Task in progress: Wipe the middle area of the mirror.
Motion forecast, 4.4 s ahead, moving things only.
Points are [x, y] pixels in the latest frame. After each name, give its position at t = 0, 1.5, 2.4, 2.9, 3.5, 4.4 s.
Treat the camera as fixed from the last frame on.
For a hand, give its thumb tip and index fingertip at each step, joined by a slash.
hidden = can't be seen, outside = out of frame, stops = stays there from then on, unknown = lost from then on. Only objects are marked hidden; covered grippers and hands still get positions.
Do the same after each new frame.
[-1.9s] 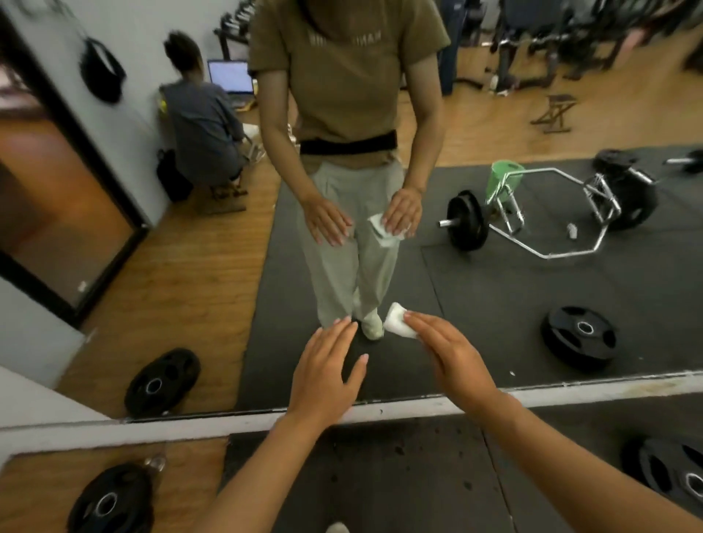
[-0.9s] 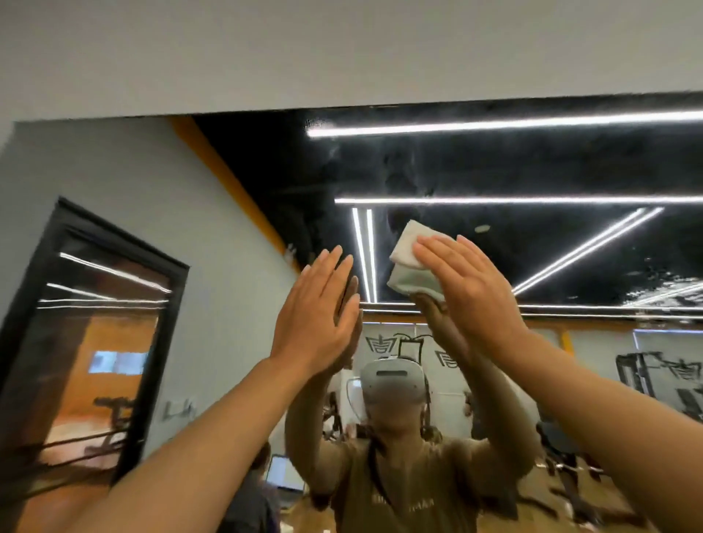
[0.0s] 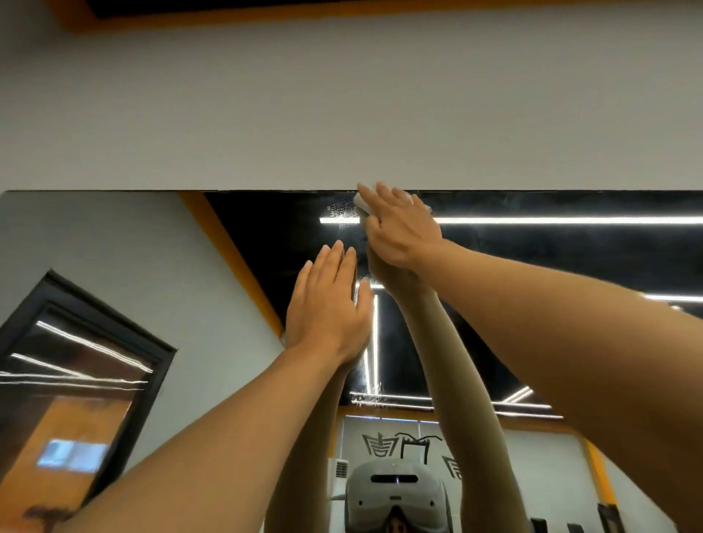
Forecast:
folded white cloth: [379, 203] [591, 203] [575, 219] [496, 337] [436, 346] [381, 278]
right hand: [368, 212]/[361, 184] [590, 210]/[582, 183] [575, 234]/[552, 216] [526, 363]/[474, 336] [459, 385]/[409, 351] [393, 298]/[361, 276]

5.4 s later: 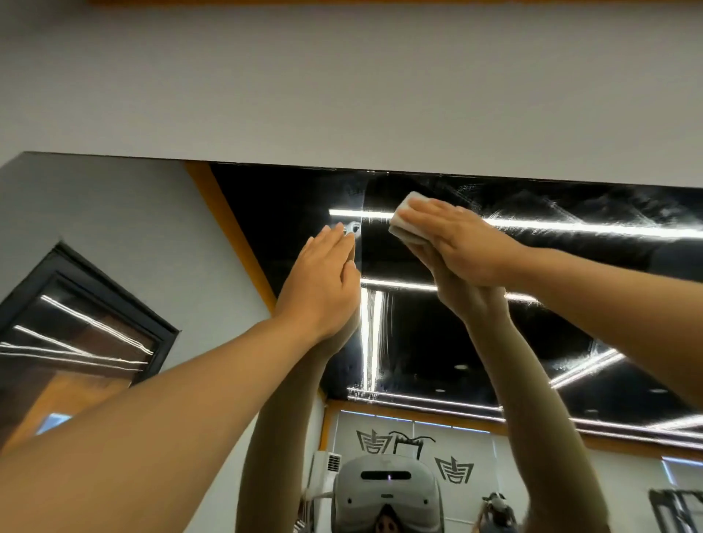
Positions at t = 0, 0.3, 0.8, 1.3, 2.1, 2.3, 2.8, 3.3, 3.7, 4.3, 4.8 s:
folded white cloth: [414, 214] [398, 323] [516, 230] [567, 376] [687, 308] [652, 218] outside outside outside outside outside
left hand: [348, 256]/[350, 223] [351, 258]/[352, 223] [401, 287]/[354, 228] [398, 287]/[358, 241] [423, 288]/[362, 242] [426, 291]/[361, 244] [419, 292]/[359, 251] [446, 290]/[401, 248] outside/[542, 483] outside/[532, 521] outside/[538, 521]
right hand: [421, 230]/[394, 215] [419, 363]/[368, 331] [530, 252]/[495, 229] [613, 423]/[550, 384] outside/[654, 305] [660, 248]/[633, 222] outside outside/[677, 298] outside outside outside

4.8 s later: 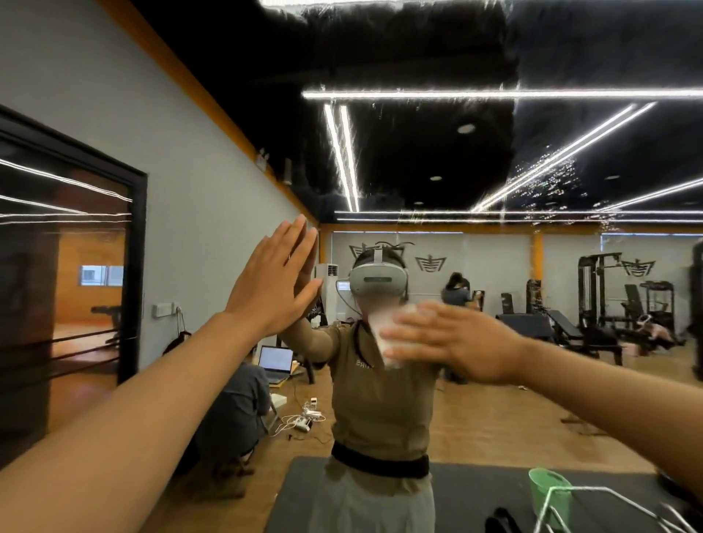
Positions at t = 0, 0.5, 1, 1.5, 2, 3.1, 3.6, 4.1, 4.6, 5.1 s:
folded white cloth: [395, 334] [386, 226] [365, 172] [353, 294] [322, 129] [223, 189] [232, 195] [224, 396] [276, 226] [301, 406]
left hand: [323, 273]/[310, 218] [322, 273]/[309, 220] [312, 275]/[309, 221] [310, 273]/[306, 218] [199, 253]/[180, 210] [169, 260]/[155, 222] [167, 260]/[151, 219] [184, 267]/[150, 217] [189, 279]/[151, 218] [192, 277]/[152, 219]
right hand: [439, 347]/[385, 342] [403, 267]/[366, 235] [382, 206]/[351, 176] [384, 319]/[331, 302] [326, 159]/[312, 122] [248, 219]/[200, 193] [256, 224]/[213, 200] [236, 433]/[194, 410] [291, 262]/[261, 229] [325, 429]/[276, 412]

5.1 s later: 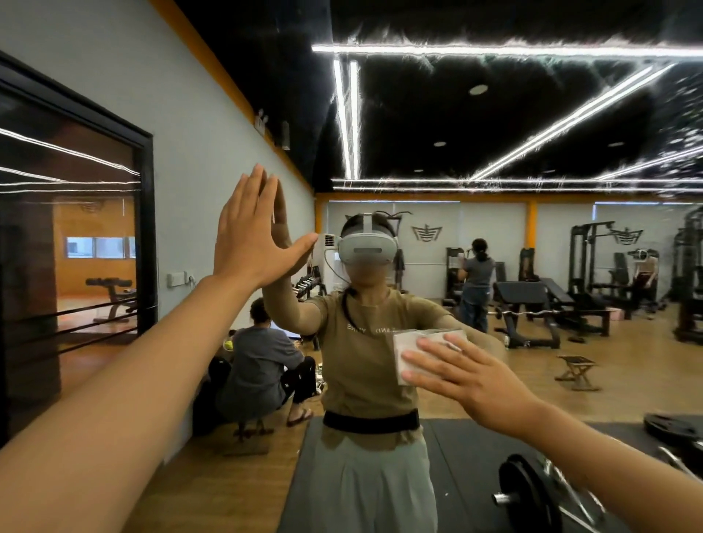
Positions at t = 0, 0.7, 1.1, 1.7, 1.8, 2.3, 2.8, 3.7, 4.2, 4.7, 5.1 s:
folded white cloth: [426, 357] [503, 311] [551, 170] [583, 326] [594, 266] [599, 304] [609, 239] [570, 267] [494, 477] [450, 311] [410, 403]
left hand: [315, 231]/[269, 168] [321, 229]/[269, 167] [322, 230]/[267, 169] [324, 231]/[270, 167] [324, 232]/[270, 168] [320, 230]/[269, 168] [344, 337]/[303, 284] [344, 403]/[307, 350] [348, 404]/[309, 349] [344, 409]/[309, 352] [331, 413]/[310, 356]
right hand: [451, 378]/[404, 363] [500, 350]/[488, 308] [548, 208]/[540, 164] [571, 363]/[567, 315] [585, 297]/[580, 253] [592, 342]/[593, 299] [606, 280]/[598, 235] [566, 304]/[561, 263] [522, 505]/[470, 470] [460, 353]/[443, 314] [434, 425]/[393, 402]

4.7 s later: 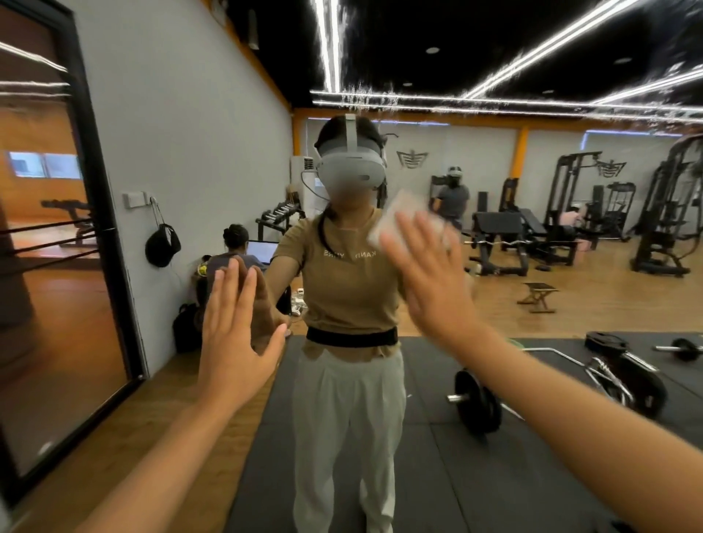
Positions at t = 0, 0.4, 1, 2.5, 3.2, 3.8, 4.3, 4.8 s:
folded white cloth: [403, 223] [356, 318] [316, 391] [297, 284] [312, 306] [349, 375] [359, 467] [411, 441]
left hand: [286, 323]/[247, 265] [273, 327]/[248, 271] [248, 323]/[245, 271] [244, 317]/[239, 271] [263, 443]/[244, 408] [256, 449]/[240, 415] [281, 447]/[240, 415] [282, 448]/[239, 412]
right hand: [411, 268]/[394, 225] [380, 338]/[337, 317] [346, 415]/[300, 399] [300, 327]/[280, 288] [311, 333]/[295, 301] [357, 386]/[332, 373] [388, 477]/[345, 484] [412, 459]/[395, 439]

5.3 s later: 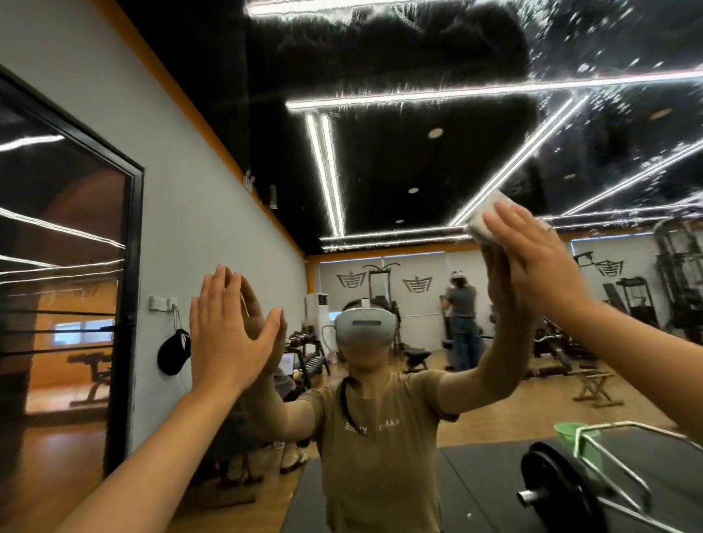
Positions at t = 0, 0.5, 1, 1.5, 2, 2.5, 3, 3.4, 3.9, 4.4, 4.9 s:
folded white cloth: [495, 218] [513, 309] [398, 408] [532, 361] [513, 383] [373, 510] [379, 370] [314, 377] [279, 491] [297, 389] [336, 423]
left hand: [279, 303]/[231, 265] [277, 307]/[233, 269] [275, 311]/[232, 267] [273, 315]/[232, 267] [272, 314]/[231, 268] [269, 315]/[231, 267] [264, 319]/[231, 267] [261, 323]/[231, 269] [251, 325]/[234, 270] [231, 370]/[223, 321] outside/[217, 511]
right hand: [505, 246]/[489, 210] [537, 336]/[505, 300] [404, 441]/[375, 405] [516, 385]/[531, 339] [517, 420]/[510, 372] outside/[351, 509] [382, 414]/[363, 363] [342, 404]/[295, 372] [311, 519]/[262, 508] [310, 428]/[273, 391] [360, 457]/[326, 418]

